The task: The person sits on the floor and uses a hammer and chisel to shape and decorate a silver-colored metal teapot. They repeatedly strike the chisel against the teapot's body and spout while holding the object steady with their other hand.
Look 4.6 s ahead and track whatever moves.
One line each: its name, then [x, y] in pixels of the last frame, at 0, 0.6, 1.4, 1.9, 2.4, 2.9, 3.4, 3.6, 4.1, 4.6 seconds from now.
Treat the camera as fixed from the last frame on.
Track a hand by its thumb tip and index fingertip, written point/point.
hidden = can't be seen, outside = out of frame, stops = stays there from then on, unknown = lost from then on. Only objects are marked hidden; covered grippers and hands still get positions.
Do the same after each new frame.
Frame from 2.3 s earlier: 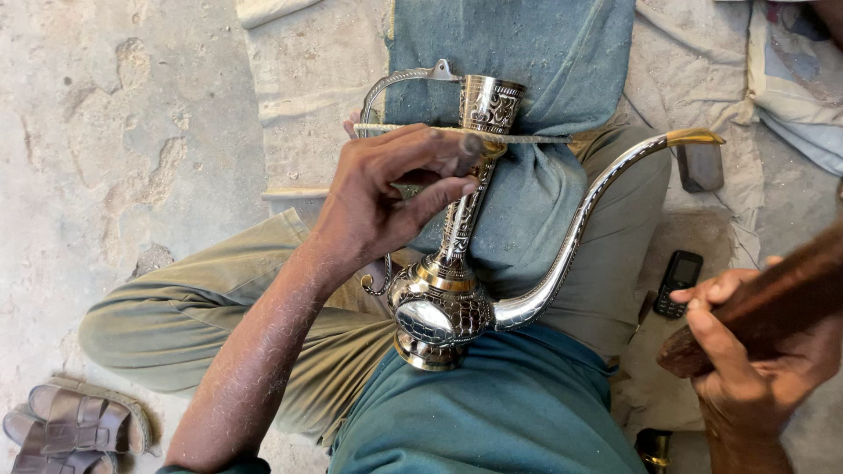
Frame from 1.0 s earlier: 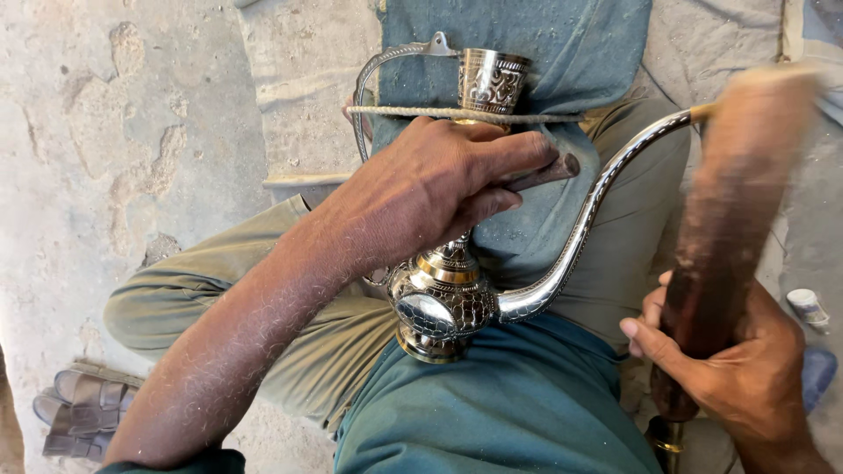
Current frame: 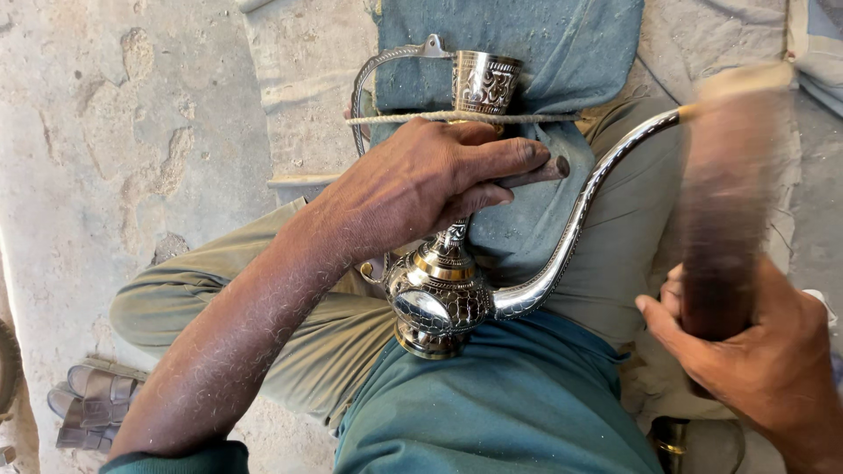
wooden mallet stick: [724, 224] [759, 239] [675, 228] [658, 234] [665, 240] [728, 245] [726, 264] [688, 248] [681, 254] [766, 284]
metal chisel: [527, 175] [536, 179] [528, 167] [527, 171] [528, 178] [527, 180] [527, 182] [526, 187] [524, 191] [524, 157]
left hand: [509, 199]/[545, 149] [526, 203]/[555, 153] [522, 188]/[542, 138] [511, 191]/[545, 150] [510, 200]/[550, 153] [512, 202]/[559, 157] [510, 204]/[554, 156] [517, 205]/[560, 158] [513, 208]/[554, 164] [514, 188]/[541, 138]
right hand: [652, 306]/[690, 274] [648, 307]/[672, 300] [643, 295]/[688, 268] [624, 318]/[651, 281] [626, 310]/[663, 279] [622, 299]/[646, 292] [620, 302]/[646, 293] [622, 308]/[646, 286] [615, 307]/[643, 286] [657, 332]/[709, 282]

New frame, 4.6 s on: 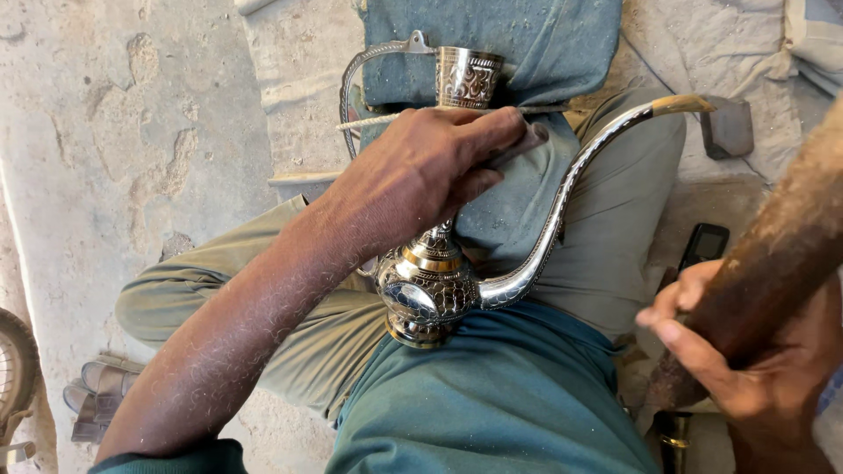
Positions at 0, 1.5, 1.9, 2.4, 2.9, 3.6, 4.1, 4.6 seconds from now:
wooden mallet stick: [761, 270] [689, 196] [692, 191] [718, 182] [662, 191] [606, 201] [712, 174] [733, 227]
metal chisel: [511, 149] [514, 161] [513, 166] [517, 171] [516, 173] [517, 173] [520, 172] [538, 153]
left hand: [502, 179]/[526, 129] [504, 182]/[531, 132] [505, 186]/[540, 134] [502, 188]/[547, 140] [508, 188]/[545, 142] [508, 183]/[545, 146] [506, 189]/[547, 145] [522, 177]/[557, 120]
right hand: [654, 321]/[704, 269] [617, 283]/[651, 250] [620, 268]/[654, 235] [627, 250]/[662, 221] [607, 271]/[636, 235] [584, 292]/[612, 270] [613, 273]/[647, 241] [610, 273]/[632, 268]

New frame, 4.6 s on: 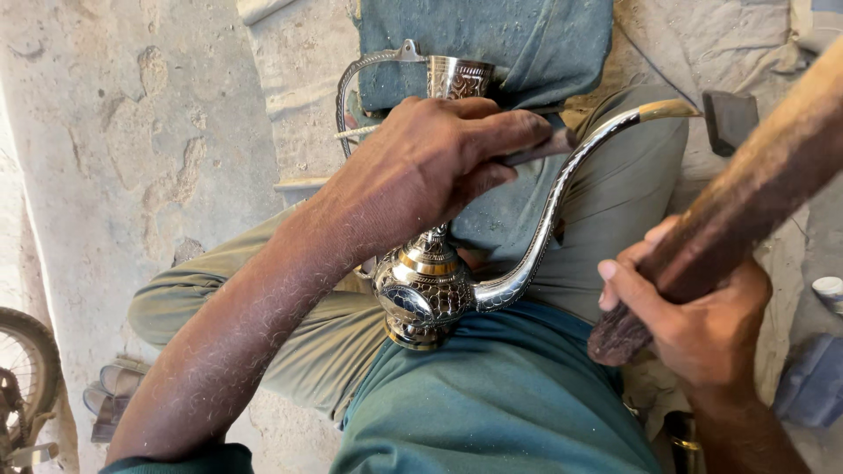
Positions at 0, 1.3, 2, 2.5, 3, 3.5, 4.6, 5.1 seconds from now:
wooden mallet stick: [731, 217] [611, 200] [601, 187] [598, 189] [596, 189] [665, 177] [625, 209] [740, 156]
metal chisel: [529, 150] [506, 148] [503, 155] [507, 158] [508, 159] [512, 159] [484, 156] [513, 135]
left hand: [515, 174]/[547, 117] [498, 160]/[513, 131] [489, 173]/[522, 129] [496, 175]/[536, 129] [493, 176]/[534, 132] [496, 174]/[539, 135] [487, 175]/[503, 135] [493, 152]/[516, 106]
right hand: [611, 269]/[632, 262] [599, 296]/[634, 258] [586, 292]/[611, 249] [587, 291]/[607, 240] [581, 293]/[606, 250] [594, 270]/[613, 222] [639, 287]/[667, 245] [646, 223]/[686, 182]

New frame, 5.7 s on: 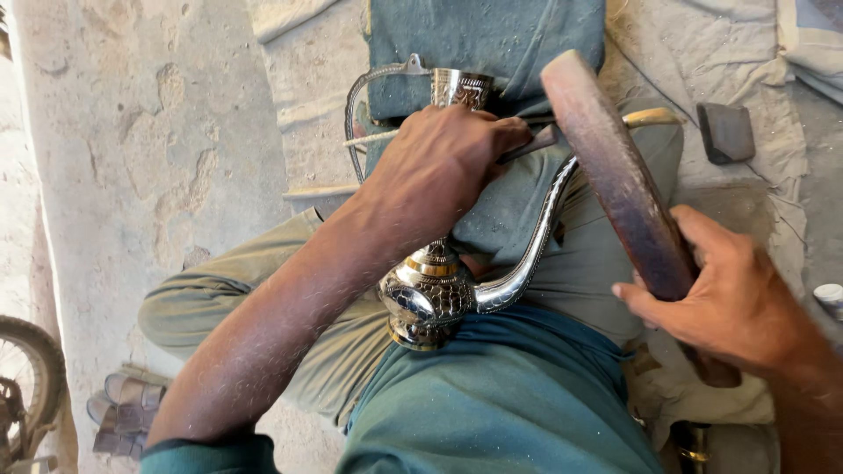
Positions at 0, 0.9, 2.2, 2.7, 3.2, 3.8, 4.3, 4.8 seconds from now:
wooden mallet stick: [635, 213] [810, 175] [665, 236] [663, 228] [715, 218] [743, 209] [651, 214] [721, 183]
metal chisel: [522, 147] [467, 142] hidden [405, 243] [457, 179] [489, 175] [497, 177] [498, 173]
left hand: [505, 145]/[536, 129] [473, 174]/[466, 137] outside/[548, 454] [390, 268]/[403, 219] [463, 205]/[473, 172] [488, 194]/[494, 167] [480, 201]/[499, 162] [488, 192]/[513, 144]
right hand: [623, 285]/[656, 255] [739, 210]/[750, 213] [633, 259]/[638, 249] [628, 262]/[631, 249] [649, 262]/[684, 229] [673, 264]/[704, 225] [683, 271]/[706, 241] [667, 264]/[699, 211]

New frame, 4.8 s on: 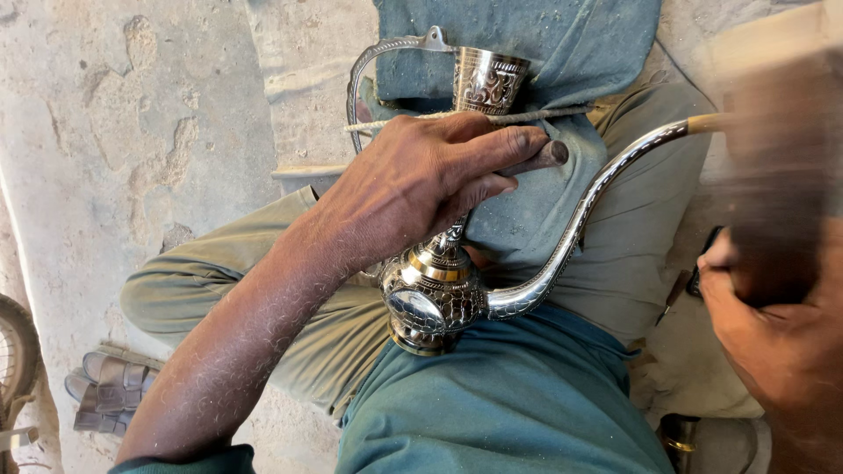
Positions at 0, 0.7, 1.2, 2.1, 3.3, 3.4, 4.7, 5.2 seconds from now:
wooden mallet stick: [777, 178] [824, 231] [829, 246] [711, 238] [680, 241] [683, 242] [797, 285] [705, 210]
metal chisel: [527, 162] [492, 150] [495, 139] [554, 149] [531, 163] [533, 161] [360, 102] [295, 179]
left hand: [514, 184]/[547, 127] [495, 187]/[500, 131] [497, 178]/[502, 116] [536, 158]/[557, 126] [514, 182]/[537, 140] [517, 176]/[538, 140] [376, 151]/[369, 116] [321, 200]/[308, 179]
right hand: [703, 265]/[747, 209] [745, 247]/[794, 218] [742, 236]/[808, 200] [654, 311]/[668, 255] [661, 322]/[677, 259] [663, 325]/[678, 258] [787, 286]/[803, 232] [680, 229]/[676, 212]

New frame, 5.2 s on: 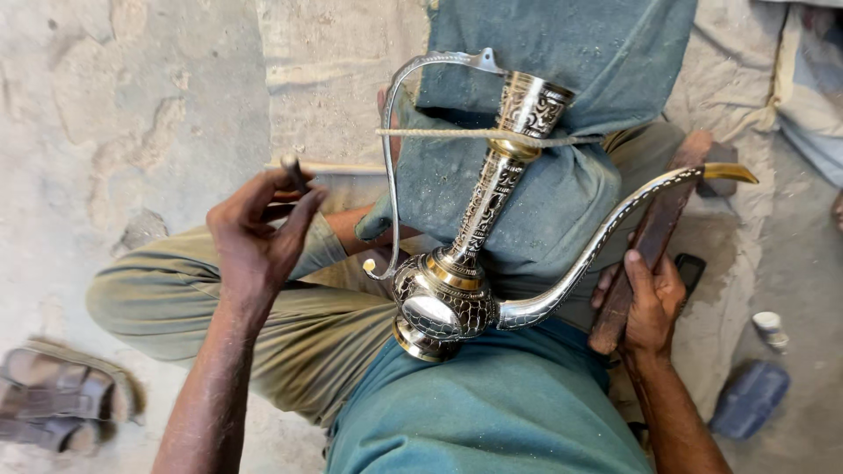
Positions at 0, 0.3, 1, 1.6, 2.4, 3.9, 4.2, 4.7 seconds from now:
wooden mallet stick: [651, 240] [678, 244] [768, 144] [753, 144] [704, 155] [711, 159] [817, 186] [766, 216]
metal chisel: [292, 176] [426, 167] [474, 159] [498, 161] [509, 162] [518, 167] [523, 163] [537, 151]
left hand: [317, 200]/[306, 178] [440, 206]/[438, 171] [482, 186]/[484, 130] [491, 190]/[504, 132] [498, 193]/[518, 132] [506, 189]/[537, 132] [508, 187]/[539, 136] [525, 187]/[560, 129]
right hand: [632, 254]/[627, 240] [654, 263]/[659, 241] [753, 252]/[772, 186] [786, 247]/[789, 209] [742, 223]/[752, 183] [731, 229]/[746, 201] [726, 222]/[760, 192] [687, 208]/[738, 183]

